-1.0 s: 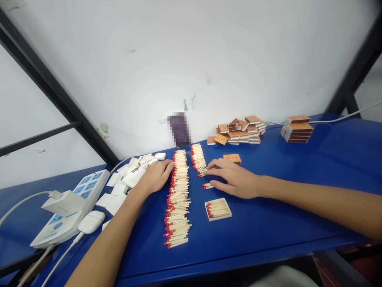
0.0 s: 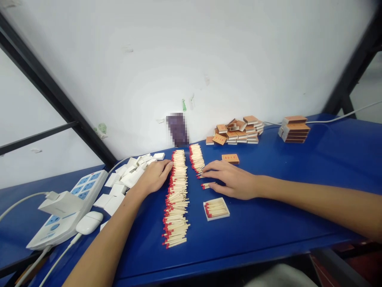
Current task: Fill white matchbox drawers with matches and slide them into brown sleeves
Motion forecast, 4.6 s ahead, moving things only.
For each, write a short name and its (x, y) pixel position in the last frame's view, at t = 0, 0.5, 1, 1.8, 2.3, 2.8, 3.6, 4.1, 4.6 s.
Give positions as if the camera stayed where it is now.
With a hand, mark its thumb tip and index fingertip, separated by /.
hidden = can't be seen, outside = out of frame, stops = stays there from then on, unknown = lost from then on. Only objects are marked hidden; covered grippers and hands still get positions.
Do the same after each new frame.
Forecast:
right hand: (211, 186)/(201, 179) (211, 184)/(202, 182) (211, 185)/(202, 183) (212, 184)/(204, 181) (212, 186)/(201, 183) (211, 189)/(203, 187) (212, 189)/(201, 186) stops

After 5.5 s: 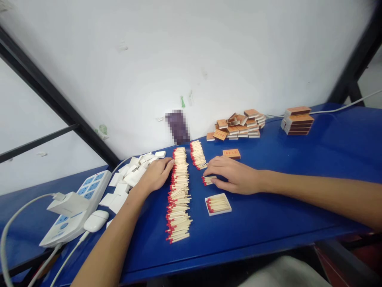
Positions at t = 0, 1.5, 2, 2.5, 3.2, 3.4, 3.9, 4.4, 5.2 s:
bunch of red-tipped matches: (209, 180) (209, 182) (209, 183) (210, 183) (214, 197) (213, 201) (212, 201) hidden hidden
left hand: (175, 160)/(176, 165) (175, 160)/(175, 167) (175, 160)/(175, 167) (175, 161)/(176, 166) (176, 162)/(176, 167) (174, 161)/(175, 168) (215, 210)/(205, 200) (216, 216)/(204, 207) (217, 215)/(209, 202)
right hand: (212, 181)/(205, 180) (215, 184)/(205, 186) (215, 183)/(207, 187) (216, 183)/(209, 187) (218, 193)/(215, 196) (219, 201)/(217, 211) (219, 203)/(217, 213) (217, 205)/(215, 213) (220, 184)/(223, 185)

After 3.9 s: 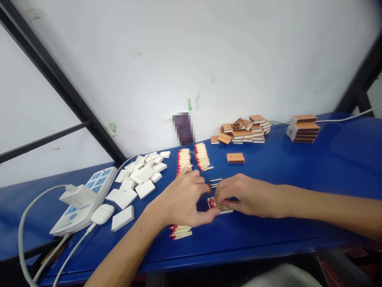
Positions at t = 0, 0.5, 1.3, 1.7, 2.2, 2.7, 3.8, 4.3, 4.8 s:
white matchbox drawer: (220, 206) (219, 206) (221, 206) (221, 200) (221, 200) (221, 201) (221, 200) stops
few loose red-tipped matches: (215, 183) (215, 183) (217, 186) (224, 185) (226, 190) (222, 195) hidden hidden hidden
left hand: (218, 210)/(208, 200) (219, 217)/(207, 207) (220, 215)/(212, 202) (219, 213)/(211, 200) (220, 213)/(212, 190) (219, 210)/(216, 199) (217, 209)/(215, 203) (218, 208)/(216, 199) (217, 207)/(218, 197)
right hand: (222, 204)/(220, 213) (220, 206)/(218, 213) (223, 186)/(226, 187) (233, 187)/(237, 188) (236, 194)/(238, 195) (229, 200)/(230, 202) (225, 195)/(224, 195) (225, 194)/(218, 193) (217, 177)/(209, 171)

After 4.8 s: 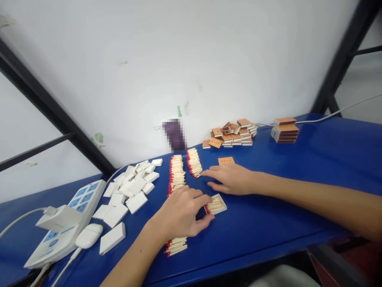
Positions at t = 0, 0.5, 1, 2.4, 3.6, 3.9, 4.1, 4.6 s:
small bunch of red-tipped matches: (198, 175) (199, 175) (201, 177) (207, 181) stops
left hand: (212, 216)/(213, 204) (213, 217)/(215, 203) (215, 220)/(216, 206) (215, 219)/(214, 208) (205, 210)/(190, 213) (198, 202)/(194, 210) (199, 203)/(200, 207) (201, 203)/(201, 206)

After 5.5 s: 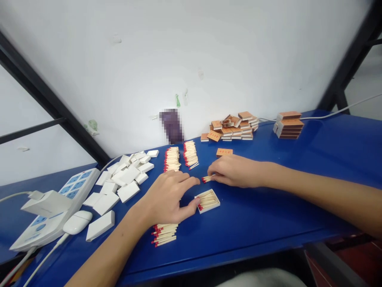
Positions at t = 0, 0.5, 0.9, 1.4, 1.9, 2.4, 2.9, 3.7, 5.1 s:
small bunch of red-tipped matches: (209, 179) (211, 179) (209, 182) (209, 183) (210, 183) (210, 191) (205, 198) (207, 198) hidden
left hand: (198, 199)/(200, 186) (198, 200)/(198, 189) (199, 200)/(199, 191) (198, 201)/(199, 196) (199, 202)/(198, 198) (193, 199)/(196, 196) (203, 212)/(200, 198) (202, 209)/(204, 199) (204, 208)/(203, 200)
right hand: (213, 178)/(215, 181) (215, 180)/(219, 181) (213, 183)/(214, 183) (211, 184)/(214, 185) (211, 186)/(217, 185) (214, 195)/(218, 194) (210, 203)/(217, 202) (214, 199)/(214, 200) (213, 202)/(214, 202)

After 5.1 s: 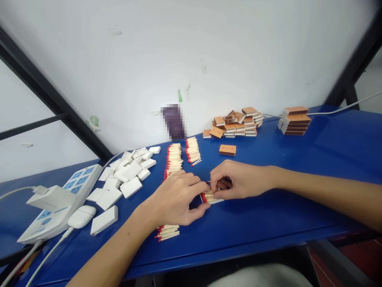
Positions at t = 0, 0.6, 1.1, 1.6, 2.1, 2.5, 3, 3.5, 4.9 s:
white matchbox drawer: (213, 196) (212, 197) (212, 196) (212, 190) (208, 186) (208, 188) (207, 184) (205, 182) (205, 188)
brown matchbox sleeve: (227, 150) (227, 150) (227, 150) (227, 150) (227, 150) (227, 150) (225, 148) (220, 176) (213, 181)
left hand: (207, 204)/(206, 195) (207, 204)/(208, 195) (207, 204)/(208, 195) (208, 200)/(204, 195) (205, 196)/(198, 190) (206, 196)/(203, 189) (205, 191)/(203, 181) (202, 190)/(203, 179) (201, 190)/(204, 184)
right hand: (217, 198)/(217, 198) (217, 195)/(217, 196) (216, 196)/(219, 198) (218, 181)/(219, 181) (217, 184)/(218, 186) (212, 188)/(214, 189) (227, 154)/(220, 145) (225, 184)/(205, 168) (216, 189)/(208, 180)

